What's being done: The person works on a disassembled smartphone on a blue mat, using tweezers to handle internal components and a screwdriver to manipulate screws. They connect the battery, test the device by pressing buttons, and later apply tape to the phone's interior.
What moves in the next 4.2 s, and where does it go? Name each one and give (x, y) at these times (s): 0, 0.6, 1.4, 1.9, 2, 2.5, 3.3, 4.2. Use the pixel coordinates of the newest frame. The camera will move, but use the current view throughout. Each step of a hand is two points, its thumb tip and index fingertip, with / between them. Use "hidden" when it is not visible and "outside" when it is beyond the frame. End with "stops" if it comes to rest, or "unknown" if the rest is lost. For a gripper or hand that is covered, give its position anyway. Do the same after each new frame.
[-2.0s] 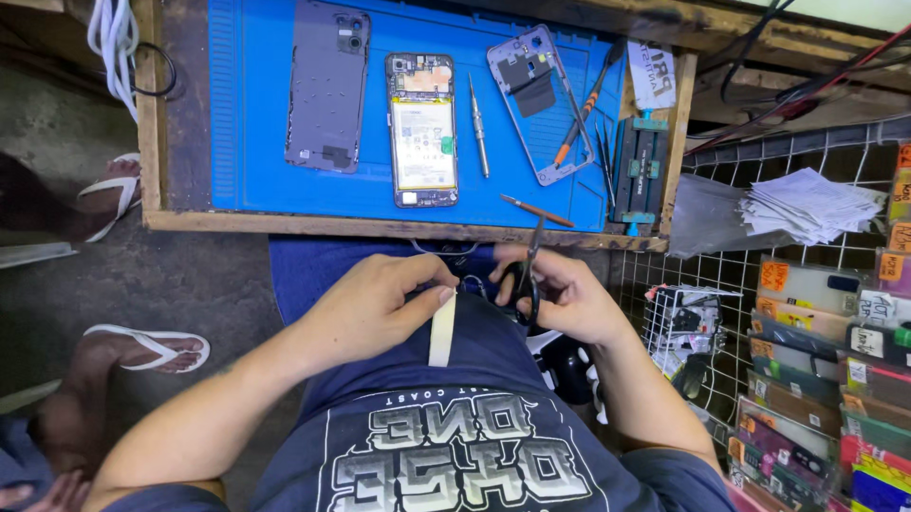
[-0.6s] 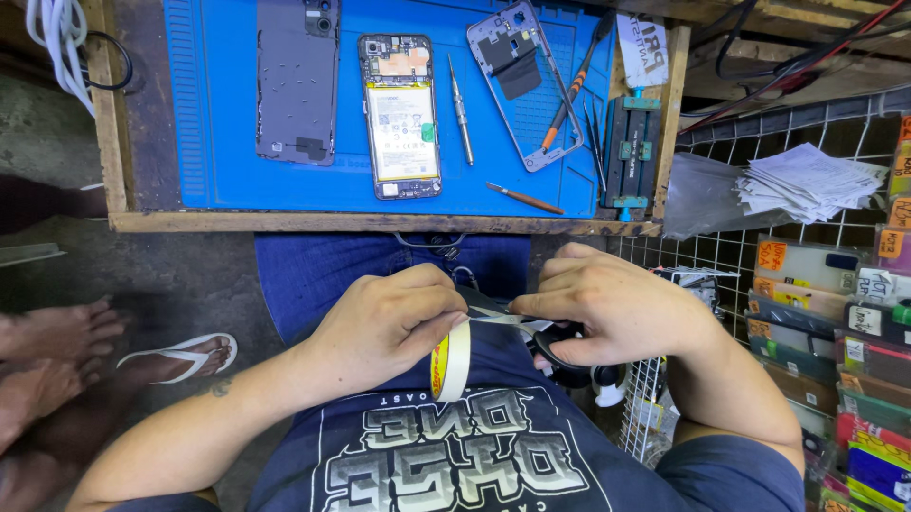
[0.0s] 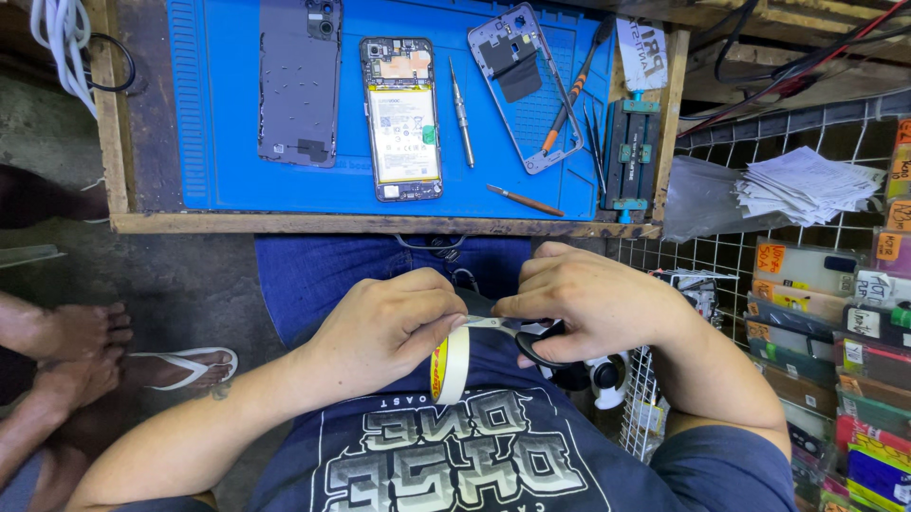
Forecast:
roll of masking tape: (450, 364) (448, 364) (302, 214) (199, 120) (199, 120) (185, 122) stops
black-handled scissors: (515, 331) (513, 328) (519, 190) (519, 184) (518, 177) (504, 174) stops
left hand: (459, 324)/(458, 316) (456, 318)/(450, 319) (332, 243)/(265, 160) (250, 110)/(178, 36) (259, 102)/(214, 56) (382, 92)/(395, 83) (398, 104)/(416, 82) (401, 55)/(394, 57)
right hand: (539, 360)/(496, 318) (531, 354)/(494, 316) (529, 216)/(526, 178) (524, 220)/(534, 180) (522, 208)/(537, 173) (516, 154)/(514, 140) (432, 87)/(438, 86) (454, 73)/(446, 54)

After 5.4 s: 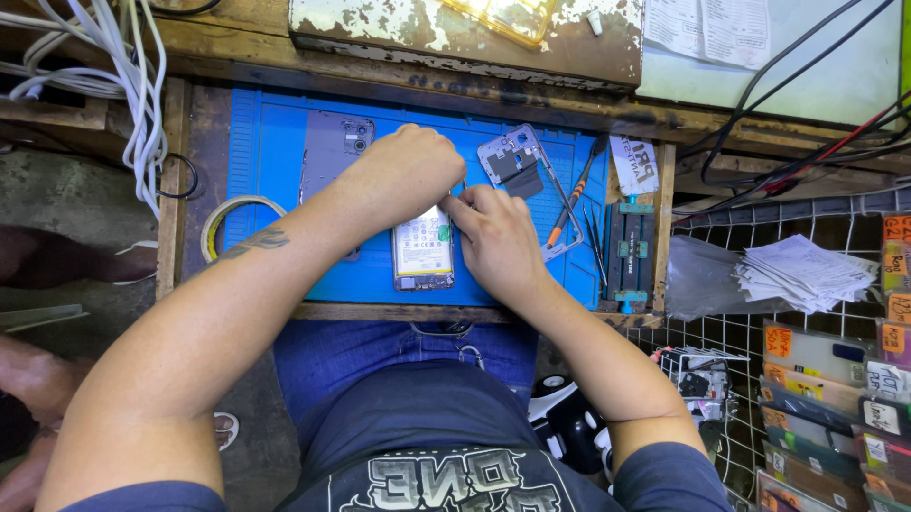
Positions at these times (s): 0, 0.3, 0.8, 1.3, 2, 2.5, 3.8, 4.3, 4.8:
left hand: (435, 188)/(433, 182) (439, 192)/(433, 184) (437, 189)/(432, 184) (431, 190)/(429, 186) (433, 191)/(426, 187) (438, 180)/(431, 181) (443, 187)/(435, 165) stops
right hand: (464, 226)/(441, 200) (450, 227)/(432, 200) (452, 229)/(434, 199) (452, 229)/(434, 204) (455, 229)/(431, 194) (456, 230)/(432, 193) (492, 249)/(469, 219) (490, 251)/(466, 219) (488, 242)/(463, 209)

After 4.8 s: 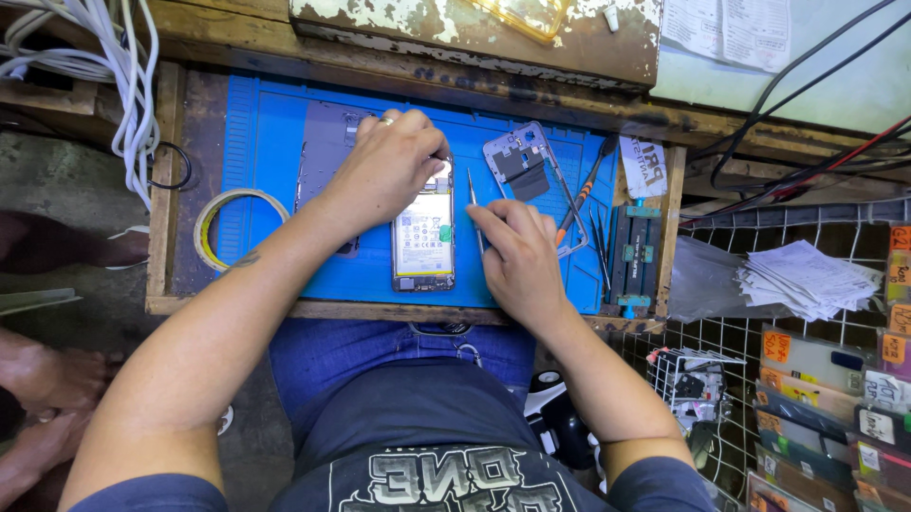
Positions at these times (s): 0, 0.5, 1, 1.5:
left hand: (443, 173)/(441, 162) (443, 178)/(438, 164) (440, 174)/(439, 161) (406, 258)/(399, 228)
right hand: (494, 244)/(470, 210) (462, 224)/(438, 189) (459, 220)/(437, 193) (552, 220)/(541, 195)

